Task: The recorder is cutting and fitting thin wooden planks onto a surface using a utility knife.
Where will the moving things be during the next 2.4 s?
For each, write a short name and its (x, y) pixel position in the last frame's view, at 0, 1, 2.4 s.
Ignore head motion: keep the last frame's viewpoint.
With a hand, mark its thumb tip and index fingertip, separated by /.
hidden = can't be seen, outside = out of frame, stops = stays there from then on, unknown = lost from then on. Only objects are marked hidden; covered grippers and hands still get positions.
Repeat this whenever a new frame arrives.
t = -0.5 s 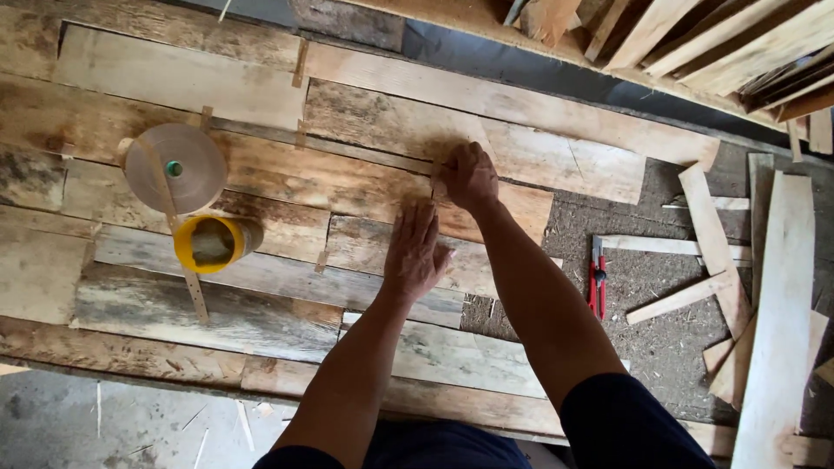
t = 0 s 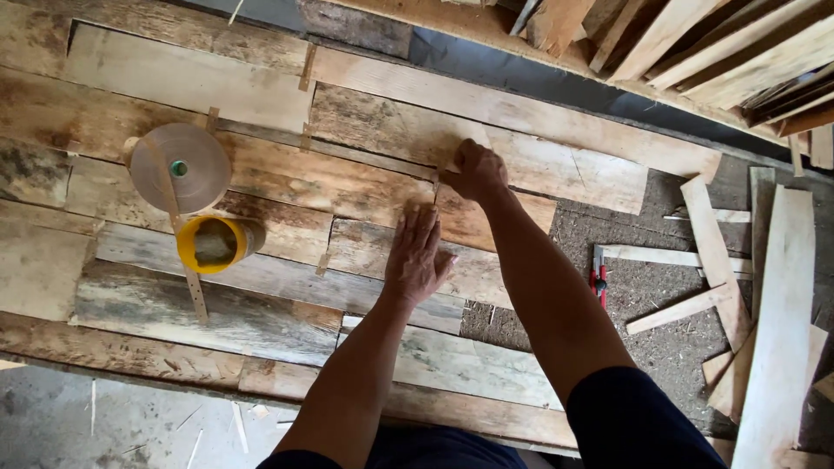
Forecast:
right hand: (437, 174)/(459, 163) (439, 177)/(456, 155) (592, 345)/(595, 342)

